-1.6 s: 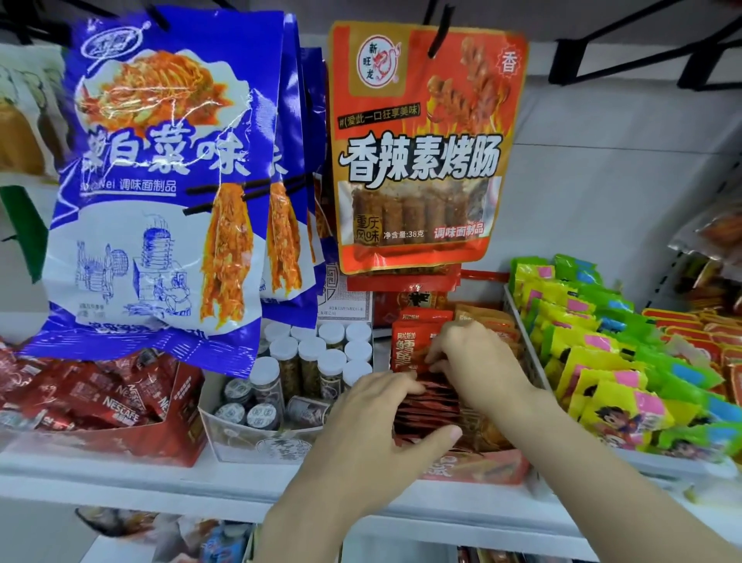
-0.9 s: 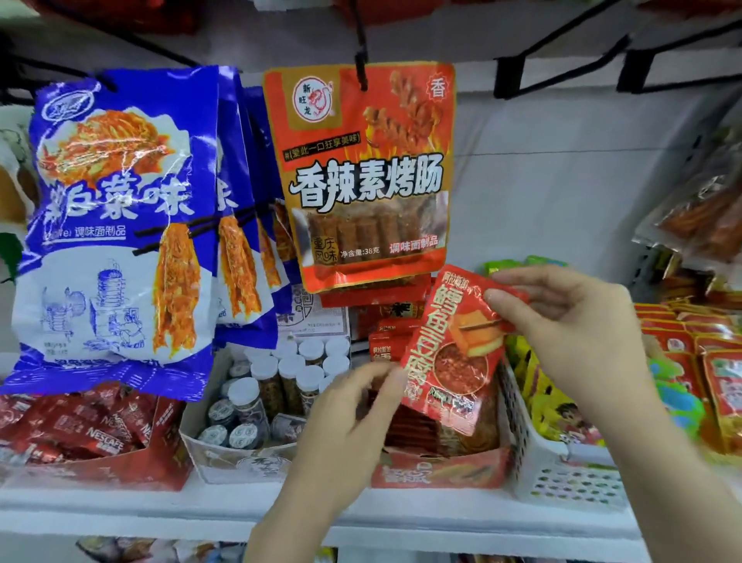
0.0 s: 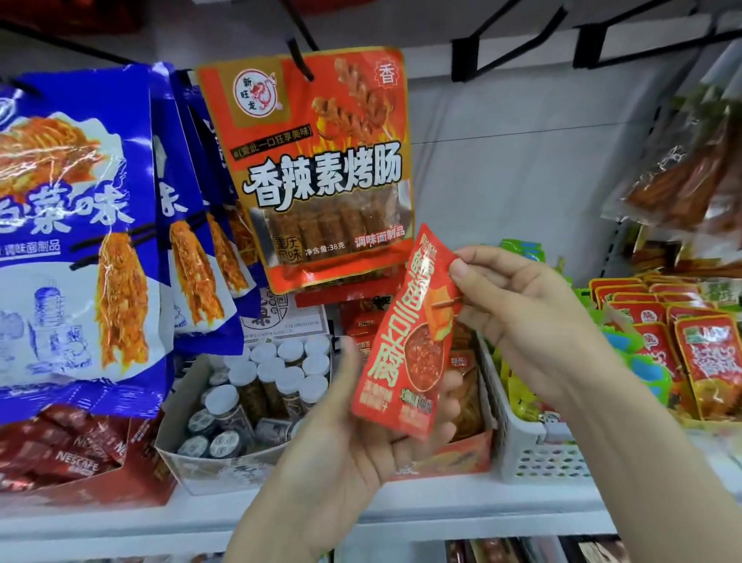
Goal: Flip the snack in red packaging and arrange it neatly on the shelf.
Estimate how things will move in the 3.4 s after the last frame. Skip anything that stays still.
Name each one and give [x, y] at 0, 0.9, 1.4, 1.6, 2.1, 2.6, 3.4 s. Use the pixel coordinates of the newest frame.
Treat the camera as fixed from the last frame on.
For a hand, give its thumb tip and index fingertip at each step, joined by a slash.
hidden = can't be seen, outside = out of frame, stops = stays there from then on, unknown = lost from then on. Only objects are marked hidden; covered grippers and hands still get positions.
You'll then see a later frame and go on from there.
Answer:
red fish tofu snack packet: [409, 334] [397, 340] [421, 348] [398, 345] [418, 311] [375, 356] hidden
left hand: [364, 344]/[432, 364] [354, 359]/[362, 344] [393, 378]/[411, 372] [371, 367]/[376, 374] [396, 392]/[377, 353] [410, 419]/[381, 375] [399, 418]/[373, 361]
right hand: [456, 270]/[445, 262] [438, 296]/[428, 284] [438, 276]/[408, 291] [432, 287]/[408, 301] [435, 296]/[433, 281] [393, 359]/[381, 355] [389, 365]/[388, 348]

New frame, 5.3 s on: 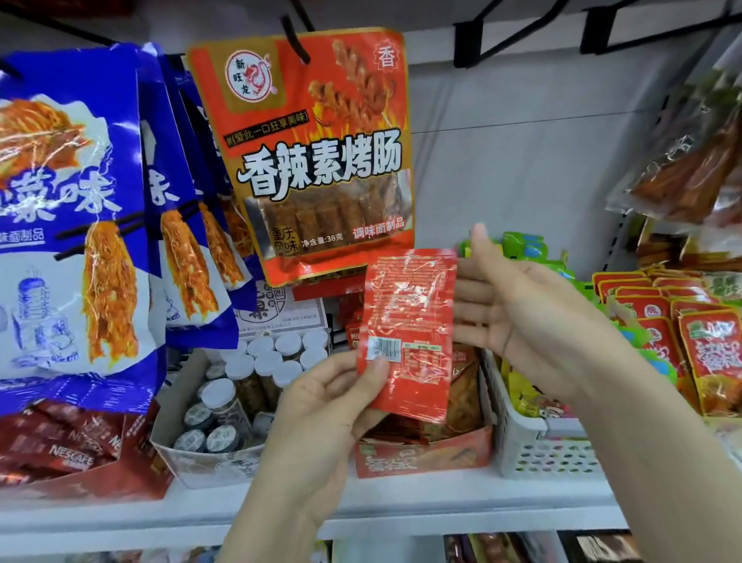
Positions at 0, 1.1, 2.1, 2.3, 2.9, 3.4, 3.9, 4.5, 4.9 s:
red fish tofu snack packet: [407, 333] [403, 332] [410, 302] [372, 339] [370, 356] hidden hidden hidden hidden
red fish tofu snack packet: hidden hidden [369, 345] [369, 345] [369, 345] [369, 345] [371, 344] [426, 315] [447, 321]
left hand: [386, 369]/[393, 357] [386, 364]/[402, 353] [414, 399]/[388, 354] [416, 403]/[387, 355] [425, 449]/[388, 358] [421, 459]/[386, 352] [419, 452]/[382, 355] [390, 355]/[386, 335] [403, 368]/[430, 359]
right hand: [457, 238]/[416, 272] [464, 233]/[420, 265] [429, 287]/[438, 281] [395, 329]/[394, 325] [401, 346]/[388, 341] [389, 340]/[376, 324] [388, 342]/[392, 331] [452, 259]/[461, 253] [476, 254]/[481, 254]

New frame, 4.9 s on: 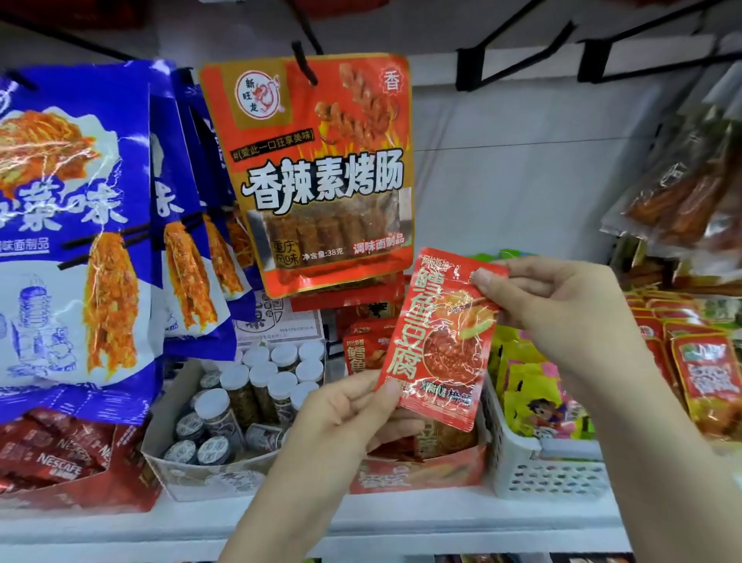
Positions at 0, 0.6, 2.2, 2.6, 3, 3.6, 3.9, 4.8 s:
red fish tofu snack packet: [444, 338] [425, 354] [446, 363] [467, 291] [383, 317] [369, 365] hidden hidden
red fish tofu snack packet: hidden [368, 357] [368, 357] [368, 357] [368, 357] [366, 356] [365, 356] [440, 331]
left hand: [399, 384]/[426, 376] [441, 384]/[481, 382] [423, 391]/[437, 374] [346, 364]/[351, 348] [415, 414]/[385, 369] [427, 478]/[385, 365] [422, 471]/[381, 368] [414, 385]/[421, 366]
right hand: [474, 272]/[478, 273] [448, 280]/[437, 271] [484, 244]/[431, 280] [490, 259]/[495, 243] [403, 295]/[398, 285] [370, 361]/[366, 373] [387, 343]/[385, 328] [467, 277]/[472, 271]

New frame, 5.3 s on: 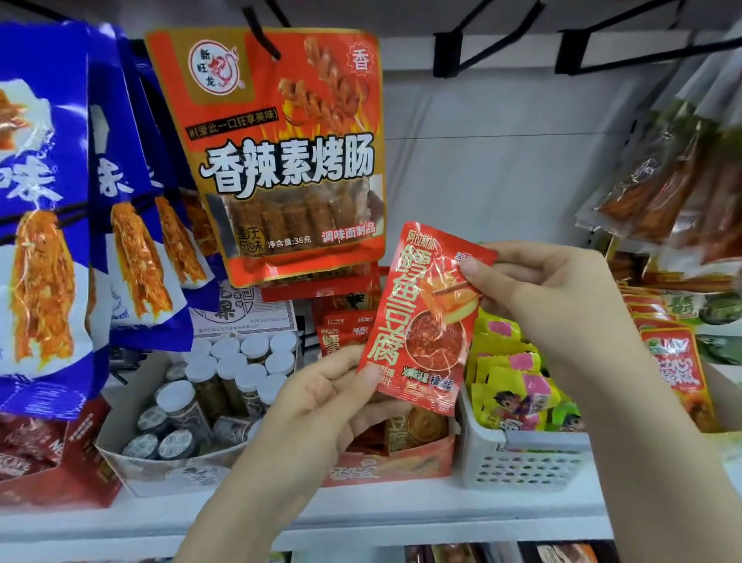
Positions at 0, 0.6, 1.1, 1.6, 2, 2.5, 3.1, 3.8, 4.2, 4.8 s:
red fish tofu snack packet: [427, 318] [383, 332] [391, 314] [383, 348] [403, 292] [333, 338] hidden hidden hidden hidden
red fish tofu snack packet: hidden hidden hidden [324, 339] [324, 339] [328, 341] [331, 343] [377, 328] [416, 343] [407, 335]
left hand: [375, 361]/[405, 346] [366, 357]/[372, 341] [310, 314]/[385, 330] [366, 368]/[362, 354] [330, 362]/[325, 332] [352, 386]/[347, 355] [352, 385]/[340, 342] [356, 371]/[343, 332] [392, 386]/[404, 374] [387, 361]/[400, 354]
right hand: [458, 262]/[462, 256] [431, 262]/[408, 277] [435, 275]/[417, 265] [425, 282]/[408, 290] [433, 259]/[430, 251] [355, 317]/[349, 309] [358, 326]/[354, 307] [410, 261]/[403, 256] [446, 266]/[447, 260] [453, 246]/[418, 253]

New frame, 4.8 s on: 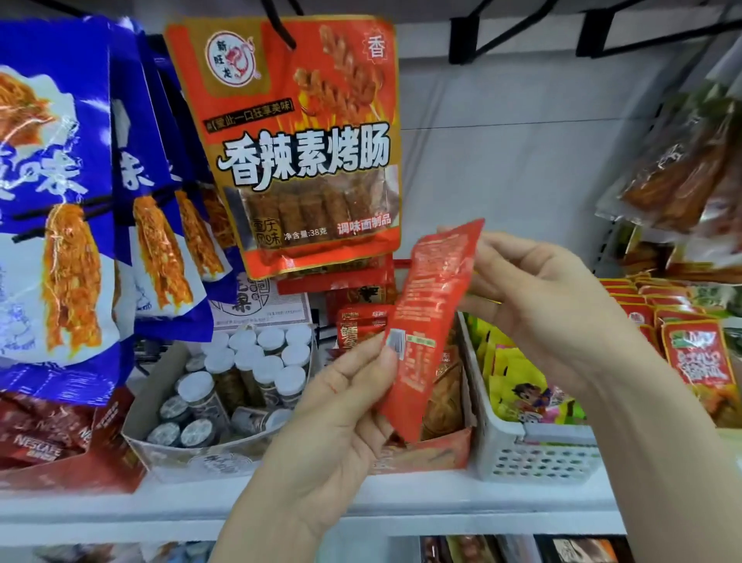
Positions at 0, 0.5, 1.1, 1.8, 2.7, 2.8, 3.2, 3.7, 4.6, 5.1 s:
red fish tofu snack packet: [427, 325] [419, 323] [411, 359] [369, 298] [352, 340] [350, 344] hidden hidden hidden hidden
red fish tofu snack packet: [362, 330] [362, 330] [362, 330] [362, 330] [362, 330] [362, 330] [362, 330] [414, 299] [432, 327] [393, 344]
left hand: [405, 352]/[417, 346] [379, 345]/[401, 339] [387, 353]/[380, 329] [376, 372]/[367, 338] [377, 382]/[361, 351] [378, 380]/[362, 346] [374, 378]/[360, 343] [379, 380]/[367, 339] [392, 361]/[405, 361] [383, 347]/[389, 345]
right hand: [472, 236]/[435, 243] [450, 274]/[433, 267] [460, 260]/[418, 286] [402, 276]/[398, 263] [355, 340]/[356, 361] [356, 332]/[356, 357] [367, 327]/[367, 318] [454, 249]/[452, 252] [467, 255]/[473, 248] [444, 246]/[413, 264]

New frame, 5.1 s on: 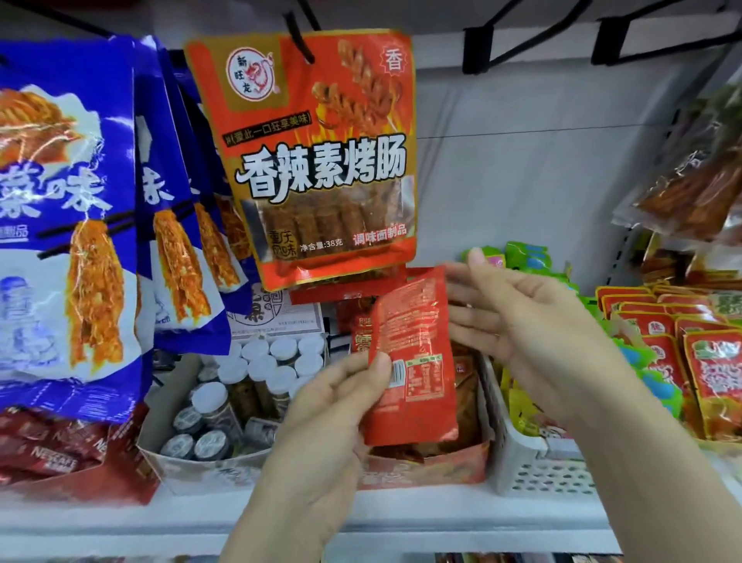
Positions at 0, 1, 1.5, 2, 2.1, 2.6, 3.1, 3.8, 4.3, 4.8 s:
red fish tofu snack packet: [412, 358] [425, 356] [481, 270] [365, 331] [362, 339] hidden hidden hidden hidden hidden
red fish tofu snack packet: [372, 336] [372, 336] [372, 336] [372, 336] [372, 336] [372, 336] [373, 336] [399, 334] [425, 348] [430, 362]
left hand: [402, 361]/[406, 357] [392, 363]/[401, 352] [355, 351]/[350, 330] [396, 380]/[386, 352] [397, 386]/[383, 353] [395, 390]/[377, 359] [391, 386]/[376, 357] [381, 361]/[387, 346] [409, 377]/[423, 370] [419, 390]/[435, 377]
right hand: [464, 257]/[430, 276] [487, 245]/[441, 281] [517, 241]/[515, 233] [397, 315]/[383, 301] [387, 334]/[376, 324] [387, 341]/[371, 339] [387, 332]/[386, 313] [440, 285]/[439, 276] [464, 281]/[465, 279] [458, 265]/[422, 272]

